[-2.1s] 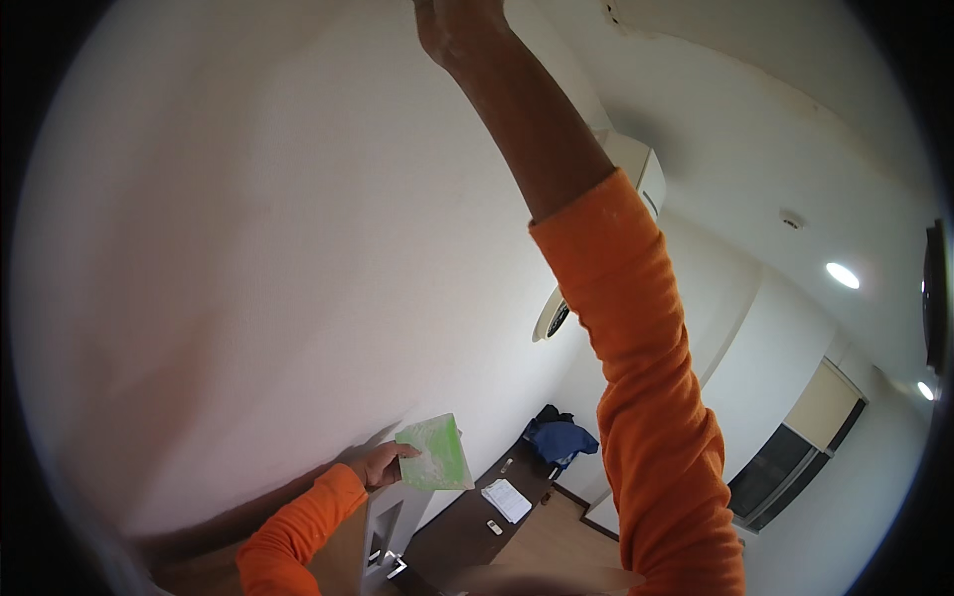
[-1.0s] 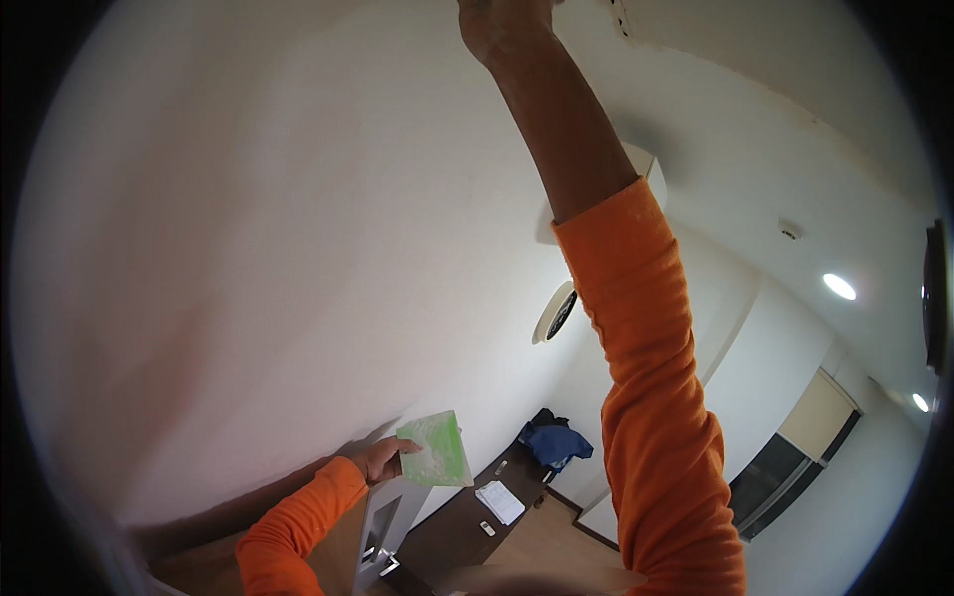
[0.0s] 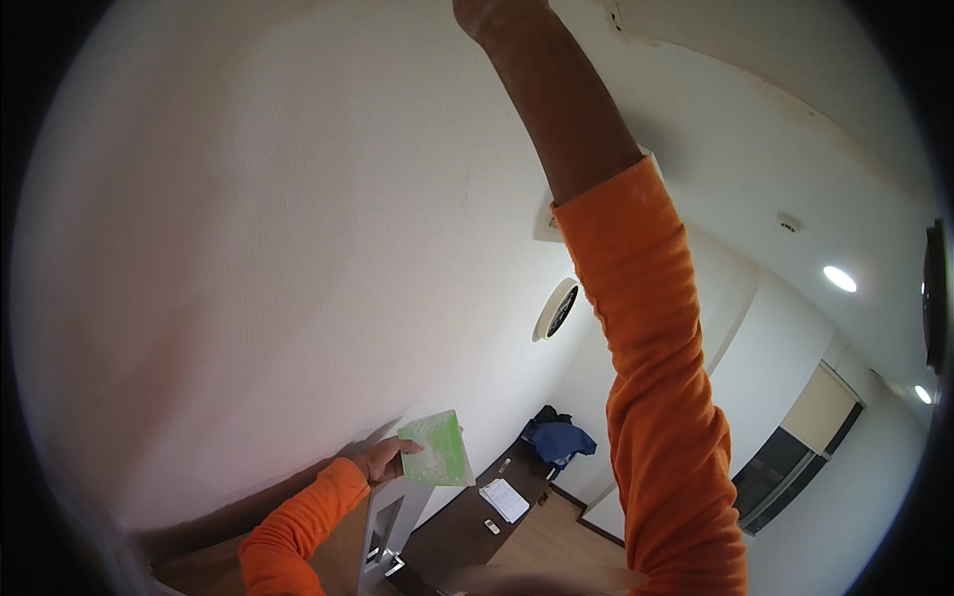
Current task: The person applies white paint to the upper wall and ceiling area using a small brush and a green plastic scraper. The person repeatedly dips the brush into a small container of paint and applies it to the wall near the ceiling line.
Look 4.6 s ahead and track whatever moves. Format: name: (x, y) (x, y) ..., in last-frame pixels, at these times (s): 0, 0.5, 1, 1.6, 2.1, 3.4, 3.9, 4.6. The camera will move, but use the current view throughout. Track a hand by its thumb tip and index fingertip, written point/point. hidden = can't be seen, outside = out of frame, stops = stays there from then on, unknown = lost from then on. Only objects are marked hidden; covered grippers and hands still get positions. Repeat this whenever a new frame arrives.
green plastic scraper: (435, 450) (427, 448) (433, 449) (423, 448) (464, 440) (606, 540) (601, 557) (598, 560)
metal putty knife: hidden hidden (485, 7) (621, 235) (640, 445) (657, 539) (651, 554) (647, 558)
left hand: (419, 449)/(424, 443) (413, 448)/(418, 442) (414, 447)/(422, 441) (409, 447)/(418, 438) (445, 445)/(451, 436) outside outside outside
right hand: outside outside outside (636, 284)/(619, 250) (631, 486)/(636, 459) (631, 562)/(639, 548) (629, 574)/(635, 561) (624, 577)/(631, 564)

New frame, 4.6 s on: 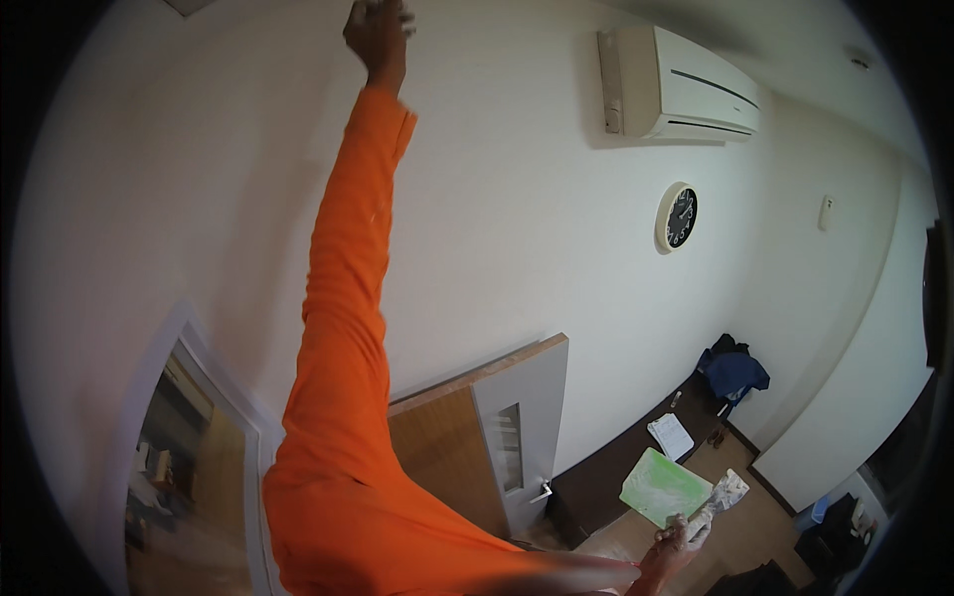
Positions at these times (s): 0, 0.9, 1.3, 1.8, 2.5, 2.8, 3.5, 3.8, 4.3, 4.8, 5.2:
green plastic scraper: (665, 489) (669, 481) (669, 487) (672, 495) (664, 500) (666, 503) (658, 503) (659, 497) (635, 479) (599, 483) (596, 493)
metal putty knife: (717, 504) (718, 509) (716, 512) (715, 518) (716, 512) (715, 516) (706, 508) (709, 501) (684, 504) (685, 517) (633, 543)
left hand: outside (610, 479)/(609, 483) (564, 499)/(554, 497) (538, 538)/(524, 537) (491, 514)/(477, 529) (461, 527)/(455, 546) (457, 566)/(451, 584) (476, 495)/(495, 509) (588, 496)/(598, 467) (582, 466)/(592, 465) (582, 478)/(593, 473)
right hand: (682, 518)/(700, 507) (676, 523)/(699, 515) (679, 523)/(699, 517) (686, 526)/(701, 521) (685, 530)/(698, 522) (688, 532)/(701, 524) (687, 527)/(691, 521) (687, 523)/(693, 515) (646, 515)/(666, 509) (663, 542)/(676, 522) (630, 578)/(637, 556)

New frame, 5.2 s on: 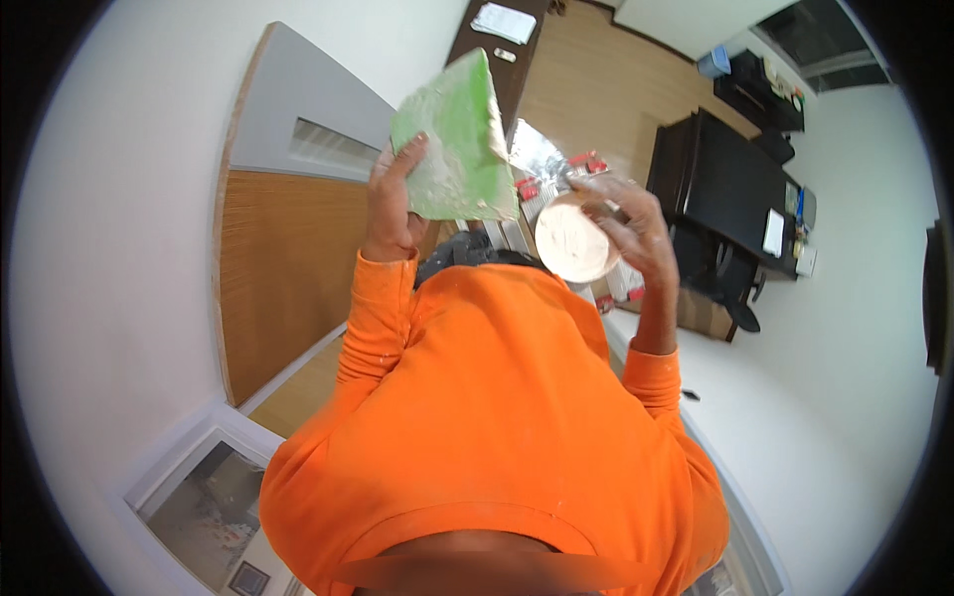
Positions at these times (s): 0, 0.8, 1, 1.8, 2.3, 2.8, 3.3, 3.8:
green plastic scraper: (455, 143) (505, 197) (505, 192) (518, 198) (519, 204) stops
metal putty knife: (558, 170) (571, 216) (562, 242) (605, 228) (583, 264) (610, 263) (589, 252) (570, 248)
left hand: (418, 143)/(429, 123) (492, 202)/(522, 201) (489, 198)/(525, 202) (501, 199)/(530, 200) (500, 205)/(526, 205) (499, 208)/(525, 212) stops
right hand: (592, 216)/(578, 185) (556, 239)/(559, 242) (561, 265)/(566, 265) (608, 251)/(614, 253) (589, 279)/(596, 276) (622, 278)/(628, 278) (599, 254)/(605, 256) (578, 251)/(588, 250)

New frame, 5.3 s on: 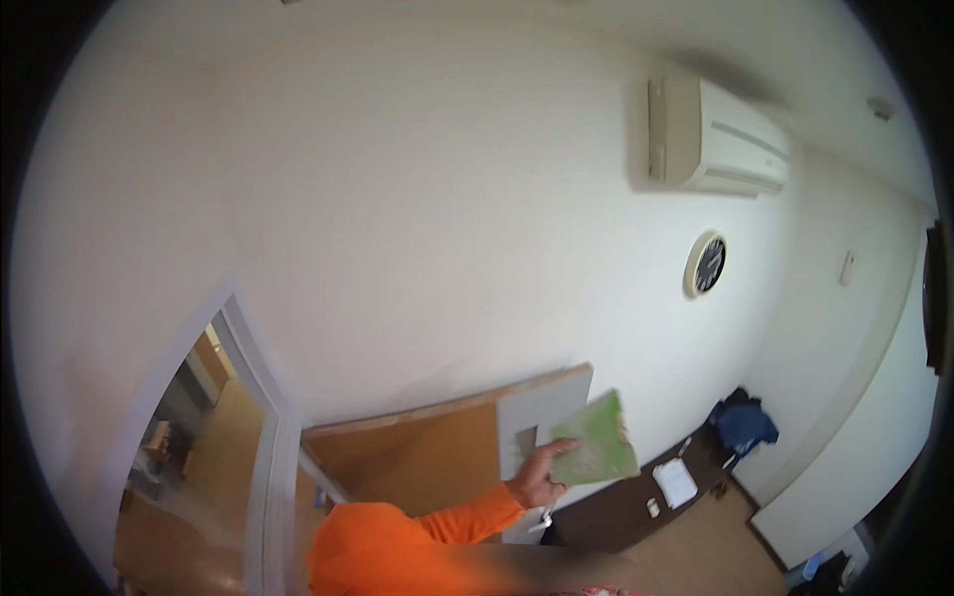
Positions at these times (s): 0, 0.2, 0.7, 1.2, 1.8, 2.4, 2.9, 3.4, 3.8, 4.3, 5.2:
green plastic scraper: (593, 443) (508, 330) (331, 45) outside outside outside (537, 391) (612, 561) (621, 577) (632, 568) outside
left hand: (571, 440)/(586, 437) (483, 340)/(489, 325) (302, 57)/(317, 40) outside unknown
right hand: (641, 593)/(657, 586) (644, 587)/(660, 580) (650, 594)/(665, 590) (629, 570)/(633, 569) (621, 576)/(615, 579) (623, 581)/(629, 578) outside outside outside outside outside

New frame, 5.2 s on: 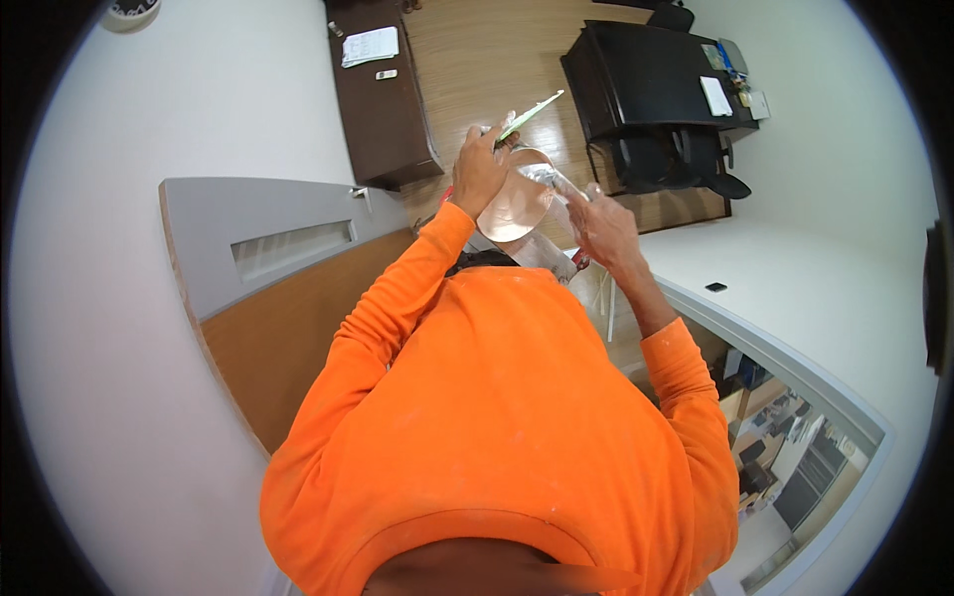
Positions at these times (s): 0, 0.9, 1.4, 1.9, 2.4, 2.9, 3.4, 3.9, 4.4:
green plastic scraper: (526, 116) (522, 121) (538, 125) (548, 127) (547, 122) (541, 122) (547, 132) (531, 124) (499, 130)
metal putty knife: (553, 180) (548, 231) (550, 199) (534, 215) (521, 226) (555, 224) (515, 239) (512, 226) (542, 229)
small round paint container: (514, 195) (522, 200) (525, 198) (535, 195) (536, 193) (538, 194) (541, 198) (536, 196) (515, 190)
left hand: (512, 143)/(510, 121) (510, 139)/(505, 136) (518, 140)/(514, 141) (523, 146)/(529, 135) (529, 141)/(530, 130) (525, 146)/(529, 127) (533, 154)/(531, 139) (510, 142)/(511, 147) (482, 146)/(483, 138)
right hand: (575, 215)/(564, 184) (542, 240)/(545, 239) (540, 219)/(544, 223) (543, 217)/(546, 212) (531, 237)/(538, 234) (549, 249)/(555, 238) (513, 258)/(516, 254) (525, 242)/(512, 243) (560, 259)/(550, 258)

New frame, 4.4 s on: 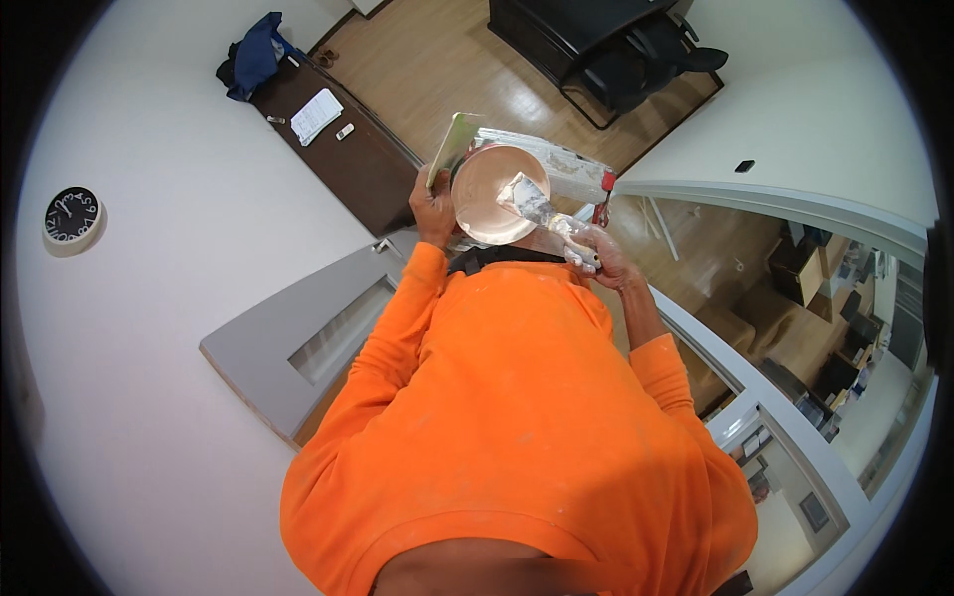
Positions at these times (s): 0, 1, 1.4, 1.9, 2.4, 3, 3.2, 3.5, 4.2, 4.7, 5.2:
green plastic scraper: (453, 146) (455, 178) (435, 189) (193, 354) hidden hidden hidden hidden hidden (279, 416) (401, 214)
metal putty knife: (544, 213) (520, 174) (549, 186) hidden hidden hidden hidden hidden hidden (530, 198) (530, 198)
small round paint container: (499, 192) (500, 212) stops
left hand: (446, 170)/(444, 160) (415, 168)/(435, 158) (383, 172)/(408, 156) (213, 399)/(201, 374) unknown
right hand: (575, 232)/(565, 235) (542, 207)/(531, 177) (579, 211)/(567, 188) (542, 167)/(539, 144) (452, 70)/(456, 53) (365, 183)/(335, 175) (417, 144)/(393, 129) (423, 109)/(397, 93) (450, 105)/(432, 94) (539, 152)/(540, 130) (555, 225)/(557, 182)

